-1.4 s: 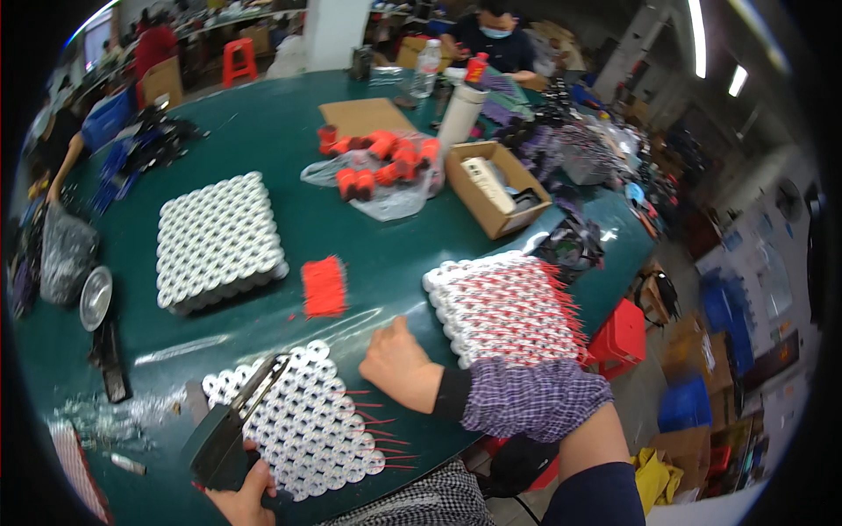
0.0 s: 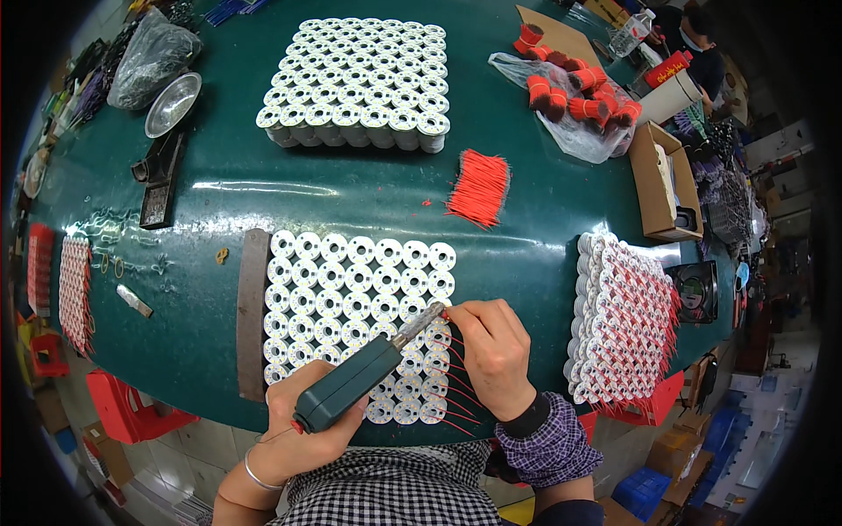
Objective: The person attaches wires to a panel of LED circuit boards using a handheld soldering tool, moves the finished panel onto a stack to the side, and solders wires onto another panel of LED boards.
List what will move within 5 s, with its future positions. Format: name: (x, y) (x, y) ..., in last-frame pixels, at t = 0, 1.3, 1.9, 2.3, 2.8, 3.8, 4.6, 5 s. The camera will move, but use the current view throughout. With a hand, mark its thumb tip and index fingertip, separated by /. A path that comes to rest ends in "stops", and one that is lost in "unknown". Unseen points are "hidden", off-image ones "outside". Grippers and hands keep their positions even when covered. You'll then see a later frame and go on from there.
dark green soldering gun: (358, 376) (349, 358) (330, 362) (351, 350) (361, 348) (346, 326) stops
small bunch of red wires: (446, 317) (441, 295) (441, 294) (446, 287) (446, 289) (437, 268) (440, 267) (448, 260)
left hand: (360, 400)/(352, 389) (359, 383)/(351, 370) (344, 390)/(340, 368) (361, 377)/(354, 360) (369, 374)/(358, 365) (355, 355)/(346, 345) (359, 354)/(350, 345) (359, 352)/(353, 334)
right hand: (459, 329)/(455, 309) (459, 303)/(453, 292) (460, 304)/(453, 293) (464, 297)/(460, 284) (465, 298)/(459, 283) (456, 275)/(452, 266) (458, 281)/(450, 264) (467, 275)/(463, 259)

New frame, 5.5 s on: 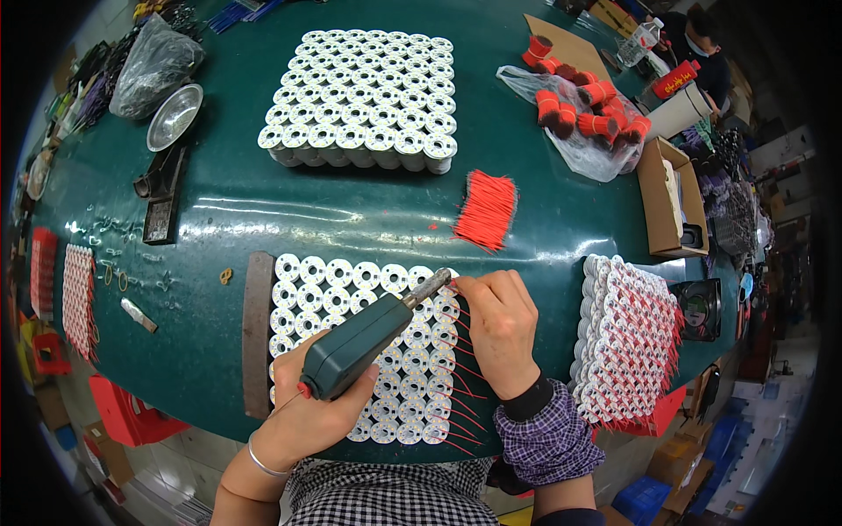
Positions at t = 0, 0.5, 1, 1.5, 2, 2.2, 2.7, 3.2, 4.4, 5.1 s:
dark green soldering gun: (363, 341) (363, 340) (314, 334) (336, 341) (341, 343) (313, 338) (325, 349) (335, 353) (333, 373) (334, 373)
small bunch of red wires: (454, 283) (452, 283) (449, 284) (430, 282) (432, 280) (433, 281) (422, 290) (421, 287) (430, 306) (431, 304)
left hand: (374, 369)/(364, 355) (375, 371)/(364, 357) (337, 376)/(325, 346) (347, 369)/(339, 359) (351, 371)/(342, 363) (337, 375)/(327, 359) (337, 379)/(329, 359) (344, 381)/(335, 372) (344, 398)/(337, 382) (345, 399)/(336, 391)

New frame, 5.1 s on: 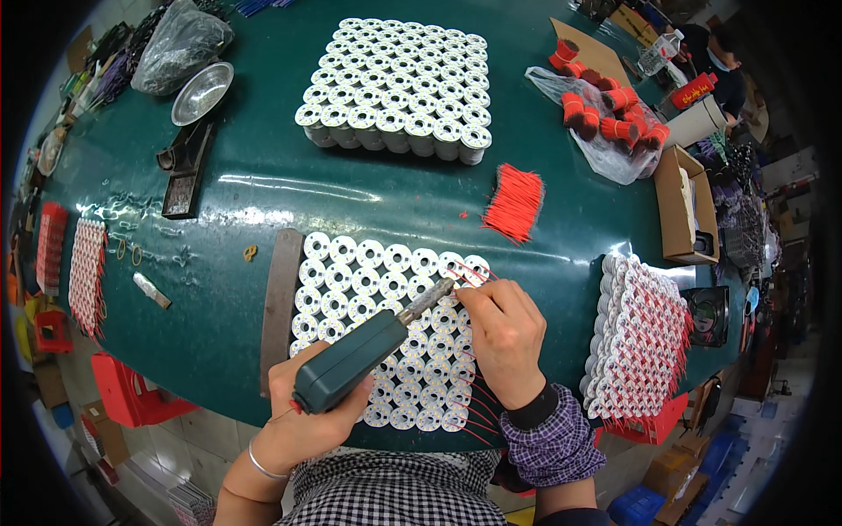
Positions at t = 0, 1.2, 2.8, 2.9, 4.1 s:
dark green soldering gun: (358, 355) (336, 364) (352, 382) (353, 381) (309, 368)
small bunch of red wires: (457, 291) (447, 298) (454, 315) (455, 315) hidden
left hand: (368, 382)/(359, 374) (354, 392)/(347, 377) (361, 405)/(355, 397) (361, 405)/(355, 396) (334, 403)/(318, 372)
right hand: (474, 306)/(466, 294) (464, 308)/(459, 301) (468, 325)/(464, 319) (469, 325)/(464, 319) (518, 261)/(521, 254)

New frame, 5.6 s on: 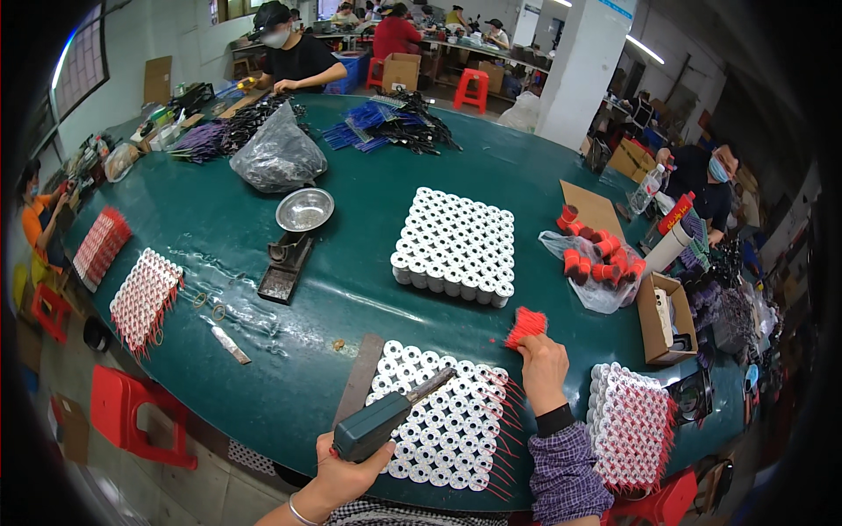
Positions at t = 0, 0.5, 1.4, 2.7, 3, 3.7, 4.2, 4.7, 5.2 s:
dark green soldering gun: (379, 421) (380, 422) (334, 432) (378, 499) (379, 501) (371, 505) (385, 502) (388, 497) (379, 495)
small bunch of red wires: (518, 345) (536, 371) (525, 399) (460, 464) (460, 465) (459, 465) (468, 463) stops
left hand: (394, 446)/(388, 430) (394, 447)/(388, 433) (347, 460)/(356, 448) (384, 517)/(382, 504) (384, 518)/(381, 504) (379, 521)/(377, 508) (390, 518)/(387, 503) (390, 514)/(382, 506) (391, 514)/(386, 496)
right hand: (521, 348)/(522, 347) (544, 371)/(545, 369) (537, 401)/(536, 404) (475, 475)/(471, 463) (474, 477)/(471, 463) (474, 477)/(471, 463) (483, 475)/(480, 460) stops

